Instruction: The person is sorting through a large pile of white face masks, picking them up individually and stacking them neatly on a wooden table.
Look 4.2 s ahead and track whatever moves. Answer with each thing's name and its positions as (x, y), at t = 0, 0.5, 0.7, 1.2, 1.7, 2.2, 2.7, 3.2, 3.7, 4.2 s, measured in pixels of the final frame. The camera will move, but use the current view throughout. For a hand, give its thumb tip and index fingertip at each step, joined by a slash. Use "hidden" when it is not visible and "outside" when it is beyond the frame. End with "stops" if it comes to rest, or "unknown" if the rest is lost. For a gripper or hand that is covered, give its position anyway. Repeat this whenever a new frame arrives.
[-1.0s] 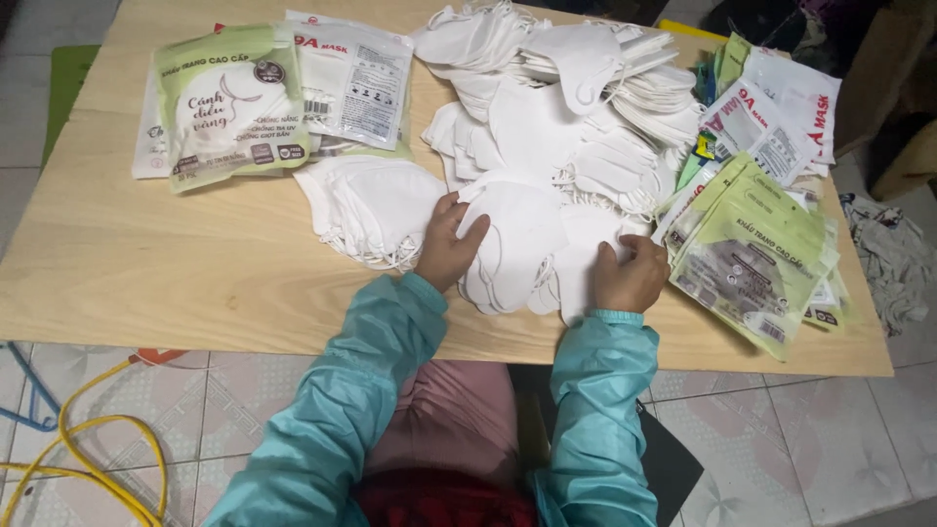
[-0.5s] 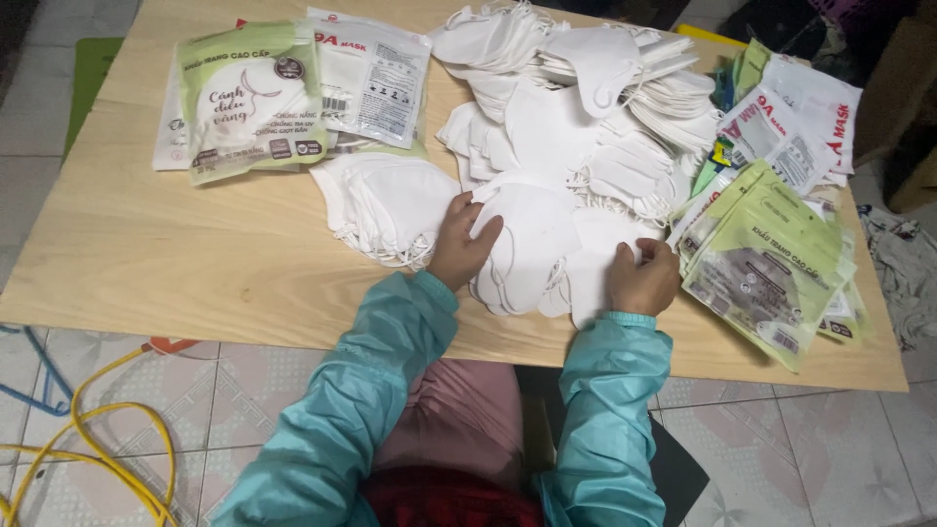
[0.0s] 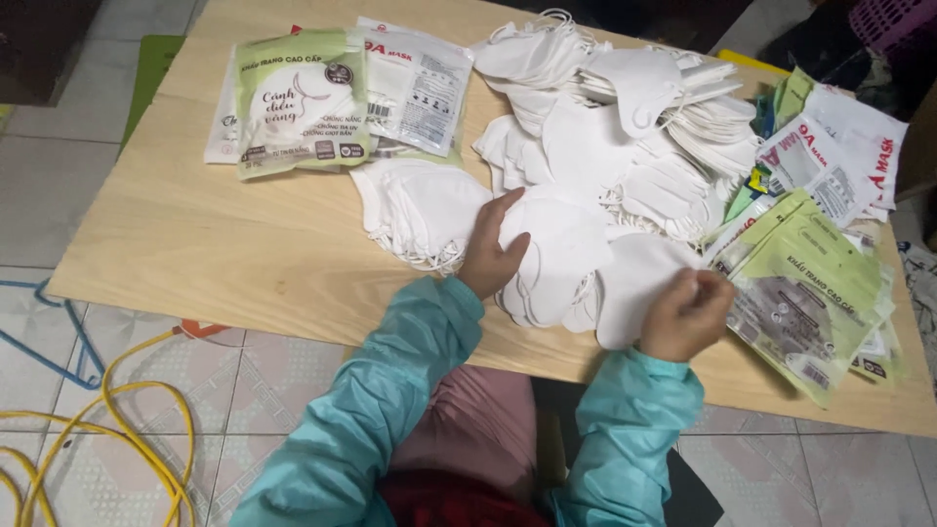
white folded face mask: (640, 281) (581, 249) (554, 255) (551, 255) (551, 255) hidden hidden hidden hidden hidden
white folded face mask: hidden hidden hidden (627, 274) (624, 260) (556, 254) (556, 254) hidden hidden hidden
white folded face mask: hidden hidden hidden hidden hidden (626, 268) (626, 269) (578, 247) (555, 258) (556, 250)
white folded face mask: hidden hidden hidden hidden hidden hidden hidden hidden (627, 267) (676, 267)
left hand: (525, 229)/(525, 194) (532, 227)/(534, 223) (528, 226)/(531, 224) (529, 224)/(527, 229) (528, 219)/(527, 219) (529, 223)/(527, 223) (529, 226)/(527, 208) (532, 222)/(535, 219) stops
right hand: (694, 272)/(701, 273) (622, 238)/(636, 238) (616, 246)/(628, 238) (653, 267)/(674, 260) (675, 251)/(691, 255) (648, 252)/(676, 245) (655, 259)/(669, 254) (634, 240)/(648, 237) (627, 272)/(666, 262) (711, 276)/(742, 272)

